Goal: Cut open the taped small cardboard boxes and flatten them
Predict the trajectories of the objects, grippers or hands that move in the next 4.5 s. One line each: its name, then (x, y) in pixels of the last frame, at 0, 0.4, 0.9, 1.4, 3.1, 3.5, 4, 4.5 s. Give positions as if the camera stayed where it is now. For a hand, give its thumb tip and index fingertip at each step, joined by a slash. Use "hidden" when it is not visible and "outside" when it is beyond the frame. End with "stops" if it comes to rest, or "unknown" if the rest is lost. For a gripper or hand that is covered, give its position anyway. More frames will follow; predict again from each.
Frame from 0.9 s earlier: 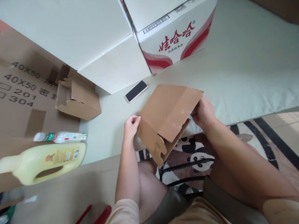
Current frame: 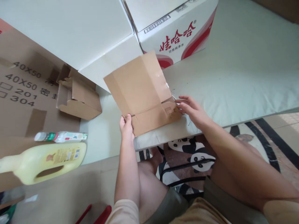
small brown cardboard box: (143, 93) (153, 95) (140, 89) (147, 95) (156, 120) (145, 104) (223, 94) (236, 5)
left hand: (130, 113)/(129, 115) (137, 115)/(136, 114) (130, 114)/(129, 112) (130, 114)/(133, 114) unknown
right hand: (179, 102)/(178, 98) (174, 110)/(175, 105) (178, 107)/(172, 106) (174, 108)/(173, 103) (172, 103)/(174, 105) (185, 108)/(178, 109) (253, 120)/(262, 123) (224, 58)/(226, 60)

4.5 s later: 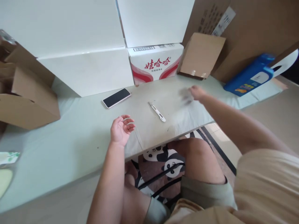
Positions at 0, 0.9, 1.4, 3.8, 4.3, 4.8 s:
small brown cardboard box: (201, 56) (201, 56) (201, 56) hidden (207, 87) (186, 47)
left hand: (121, 116)/(127, 117) (121, 120)/(126, 121) (128, 106)/(135, 108) (121, 111)/(128, 112) (125, 111)/(132, 112) (126, 110)/(132, 111)
right hand: (187, 86)/(188, 87) (183, 110)/(183, 104) unknown

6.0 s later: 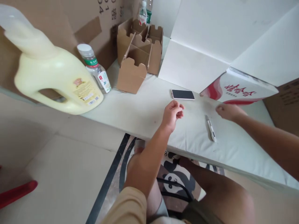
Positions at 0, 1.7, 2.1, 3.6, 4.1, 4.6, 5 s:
small brown cardboard box: (133, 68) (207, 126) (192, 126) (188, 121) (200, 120) (197, 110) (192, 114)
left hand: (183, 110)/(177, 109) (212, 106)/(212, 103) (216, 106)/(206, 113) unknown

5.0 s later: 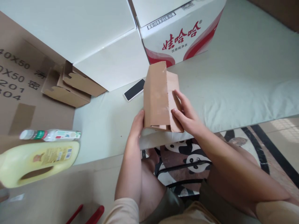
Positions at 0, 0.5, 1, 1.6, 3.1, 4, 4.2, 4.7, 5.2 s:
small brown cardboard box: (162, 98) (161, 98) (163, 100) (164, 102) (167, 100) (166, 100) (167, 100) (166, 100) (147, 100)
left hand: (142, 108)/(147, 107) (158, 122)/(154, 101) (155, 123)/(156, 104) (157, 121)/(157, 113) (156, 120)/(156, 113) (156, 121)/(156, 113) (156, 121)/(156, 113) (156, 121)/(156, 113) (137, 117)/(137, 109)
right hand: (171, 110)/(171, 91) (169, 112)/(162, 110) (184, 112)/(178, 100) (170, 114)/(164, 104) (168, 110)/(163, 97) (166, 113)/(163, 94) (167, 112)/(165, 91) (168, 112)/(160, 97) (172, 110)/(168, 96)

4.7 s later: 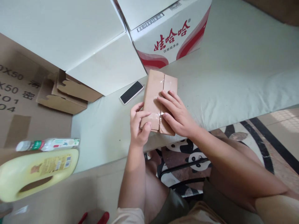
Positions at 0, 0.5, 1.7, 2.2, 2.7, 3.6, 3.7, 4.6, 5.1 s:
small brown cardboard box: (160, 101) (141, 103) (146, 101) (138, 100) (159, 102) (150, 106) (151, 105) (155, 104) (155, 104)
left hand: (151, 124)/(151, 115) (132, 120)/(132, 112) (134, 111)/(144, 111) unknown
right hand: (162, 114)/(154, 99) (167, 111)/(162, 97) (164, 116)/(162, 110) (167, 114)/(161, 102) (171, 108)/(162, 103) (164, 121)/(157, 105) (163, 122)/(155, 107) (161, 127)/(159, 109) (162, 127)/(161, 109)

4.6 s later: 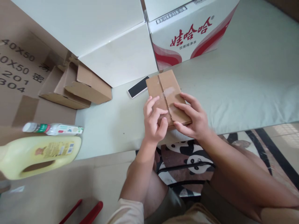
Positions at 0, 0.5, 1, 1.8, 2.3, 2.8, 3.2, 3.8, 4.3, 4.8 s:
small brown cardboard box: (168, 100) (170, 99) (169, 100) (167, 100) (162, 104) (161, 108) (162, 109) (168, 110) (162, 109) (160, 106)
white utility knife: hidden hidden hidden hidden hidden (180, 97) (183, 102) (232, 76) (181, 118) (175, 126)
left hand: (166, 117)/(166, 114) (167, 119)/(166, 119) (163, 118)/(164, 120) (163, 120)/(163, 121) (158, 117)/(159, 121) (152, 120)/(160, 111) (153, 121)/(159, 112) (164, 123)/(168, 113) stops
right hand: (172, 124)/(172, 106) (173, 124)/(174, 105) (174, 124)/(173, 105) (174, 121)/(174, 107) (174, 126)/(171, 110) (184, 127)/(171, 112) (182, 107)/(184, 103) (216, 97)/(224, 83) (174, 121)/(169, 118) (171, 127)/(167, 126)

